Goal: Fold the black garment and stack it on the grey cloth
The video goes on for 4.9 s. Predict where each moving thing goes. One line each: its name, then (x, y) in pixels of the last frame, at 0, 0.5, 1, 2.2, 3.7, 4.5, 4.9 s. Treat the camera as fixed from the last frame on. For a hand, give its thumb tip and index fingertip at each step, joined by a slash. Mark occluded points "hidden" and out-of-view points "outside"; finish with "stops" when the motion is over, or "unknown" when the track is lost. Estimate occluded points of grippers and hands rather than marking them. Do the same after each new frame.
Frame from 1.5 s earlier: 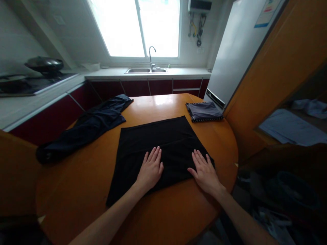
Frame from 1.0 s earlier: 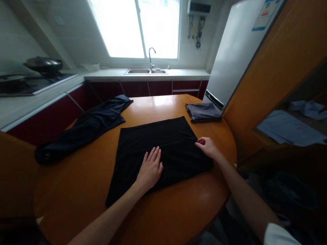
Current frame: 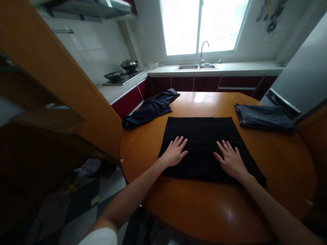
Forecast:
black garment: (204, 148) (204, 148) (204, 148) (201, 150) (202, 148) (203, 160) (203, 159)
left hand: (186, 151)/(186, 139) (162, 171)/(160, 172) (163, 164)/(165, 155) (170, 121)/(169, 117) (168, 115)/(167, 115) (155, 163)/(161, 161) (154, 170)/(163, 167)
right hand: (215, 153)/(217, 142) (216, 153)/(218, 143) (216, 153)/(218, 143) (236, 122)/(234, 118) (240, 117)/(238, 118) (267, 174)/(251, 168) (267, 180)/(250, 173)

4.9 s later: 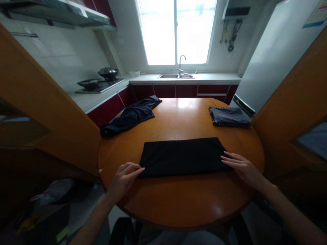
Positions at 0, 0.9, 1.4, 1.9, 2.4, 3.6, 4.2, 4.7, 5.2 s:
black garment: (183, 157) (184, 158) (184, 158) (183, 157) (184, 156) (180, 143) stops
left hand: (137, 174)/(145, 170) (186, 149)/(188, 141) (165, 152)/(161, 142) (152, 143)/(149, 143) (153, 142)/(151, 143) (186, 148)/(186, 139) (182, 143)/(179, 134) (185, 146)/(184, 135) (186, 146)/(184, 136)
right hand: (233, 166)/(221, 162) (187, 146)/(184, 138) (203, 144)/(206, 137) (210, 139)/(209, 137) (210, 139)/(213, 140) (186, 144)/(185, 135) (185, 144)/(185, 136) (186, 142)/(188, 133) (208, 131)/(211, 128)

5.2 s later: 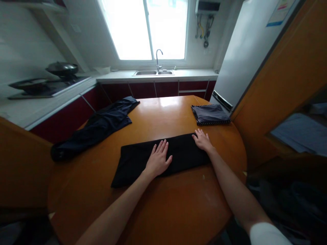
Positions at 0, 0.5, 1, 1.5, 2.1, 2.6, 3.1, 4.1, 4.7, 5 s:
black garment: (161, 159) (161, 159) (162, 158) (165, 156) (167, 156) (169, 155) (180, 153) (159, 161) (161, 163) (159, 161)
left hand: (171, 156)/(169, 143) (171, 155)/(168, 143) (170, 155)/(168, 143) (165, 151)/(165, 141) (170, 149)/(168, 139) (169, 154)/(166, 142) (181, 163)/(178, 149) (142, 154)/(147, 146) (153, 160)/(150, 146) (147, 157)/(143, 142)
right hand: (193, 134)/(195, 130) (198, 140)/(200, 142) (196, 143)/(194, 140) (195, 134)/(192, 133) (193, 136)/(189, 131) (194, 134)/(190, 130) (206, 128)/(205, 129) (139, 169)/(138, 148) (175, 135)/(173, 134) (169, 137)/(169, 139)

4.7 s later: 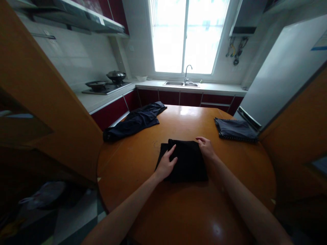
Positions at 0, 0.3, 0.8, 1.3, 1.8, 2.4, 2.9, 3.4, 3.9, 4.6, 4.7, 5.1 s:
left hand: (177, 157)/(176, 144) (172, 152)/(170, 139) (168, 157)/(165, 144) (169, 160)/(167, 145) (169, 159)/(167, 145) (170, 159)/(167, 145) (166, 168)/(167, 153) (187, 158)/(189, 150) (185, 158)/(183, 145) (184, 158)/(182, 145) (184, 157)/(182, 145) (187, 161)/(190, 149)
right hand: (198, 140)/(195, 139) (192, 141)/(191, 143) (187, 142)/(186, 144) (191, 140)/(191, 139) (198, 180)/(193, 160) (204, 178)/(191, 162) (203, 178)/(189, 164) (200, 178)/(185, 168) (198, 163)/(189, 156) (189, 142)/(190, 143) (189, 143)/(191, 144) (192, 141)/(194, 141)

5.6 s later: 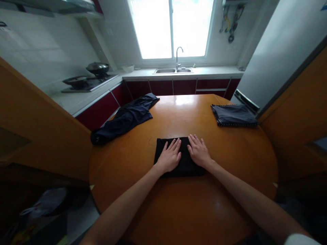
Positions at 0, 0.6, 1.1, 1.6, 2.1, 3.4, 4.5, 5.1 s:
black garment: (179, 157) (179, 157) (179, 157) (179, 157) (179, 157) (176, 158) (174, 157) (190, 147)
left hand: (180, 153)/(181, 142) (161, 141)/(158, 136) (176, 155)/(178, 145) (180, 161)/(182, 157) (182, 169)/(186, 166) (162, 148)/(159, 144) (164, 150)/(162, 138) (178, 144)/(172, 129)
right hand: (188, 146)/(187, 137) (188, 148)/(185, 138) (179, 166)/(175, 153) (190, 152)/(186, 142) (188, 150)/(187, 139) (192, 148)/(193, 139) (187, 146)/(189, 145) (204, 137)/(203, 135)

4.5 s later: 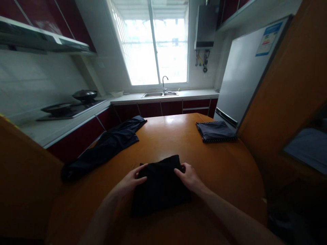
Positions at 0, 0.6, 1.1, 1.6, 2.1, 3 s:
black garment: (161, 185) (177, 171) (213, 137) (217, 126) (217, 128) (215, 128)
left hand: (150, 178)/(149, 164) (164, 168)/(158, 153) (202, 135)/(194, 125) (208, 124)/(200, 119) unknown
right hand: (175, 169)/(178, 167) (190, 157)/(190, 155) (222, 128)/(221, 128) (221, 119)/(222, 121) (227, 116)/(225, 117) (217, 120)/(218, 118)

